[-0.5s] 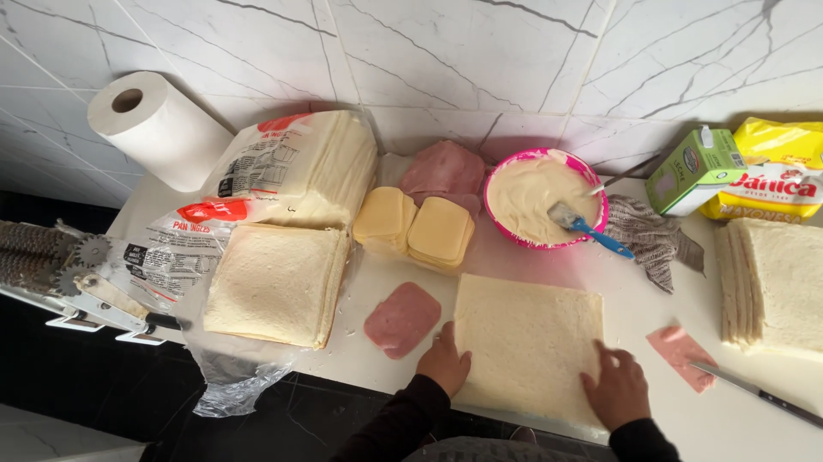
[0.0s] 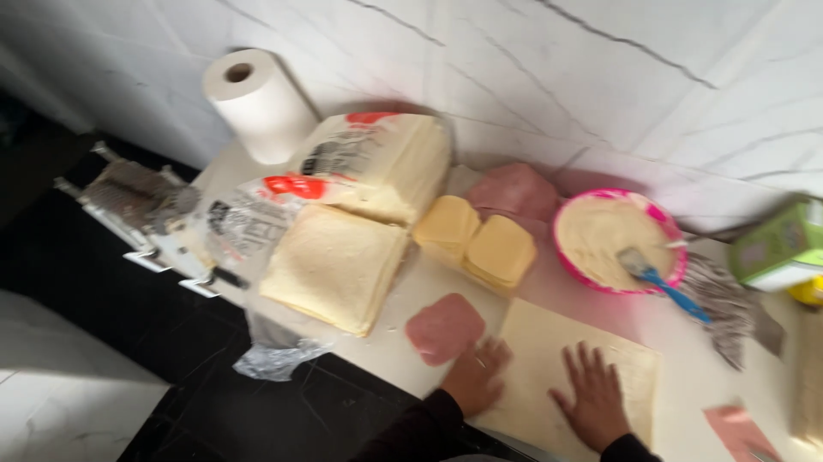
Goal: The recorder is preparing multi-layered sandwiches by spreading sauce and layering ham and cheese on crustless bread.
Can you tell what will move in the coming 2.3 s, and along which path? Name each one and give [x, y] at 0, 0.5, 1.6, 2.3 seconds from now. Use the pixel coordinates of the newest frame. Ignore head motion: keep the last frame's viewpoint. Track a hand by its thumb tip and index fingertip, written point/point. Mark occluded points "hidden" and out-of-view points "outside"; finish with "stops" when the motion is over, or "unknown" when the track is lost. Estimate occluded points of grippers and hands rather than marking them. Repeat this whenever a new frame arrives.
square crustless bread slice: [333, 267] [347, 266] [336, 249] [566, 392]
left hand: [500, 387]/[502, 349] [300, 246]/[280, 236] [351, 224]/[355, 202] [507, 349]/[496, 339]
right hand: [550, 392]/[566, 350] [532, 386]/[552, 360] [508, 379]/[524, 359] [644, 433]/[655, 416]

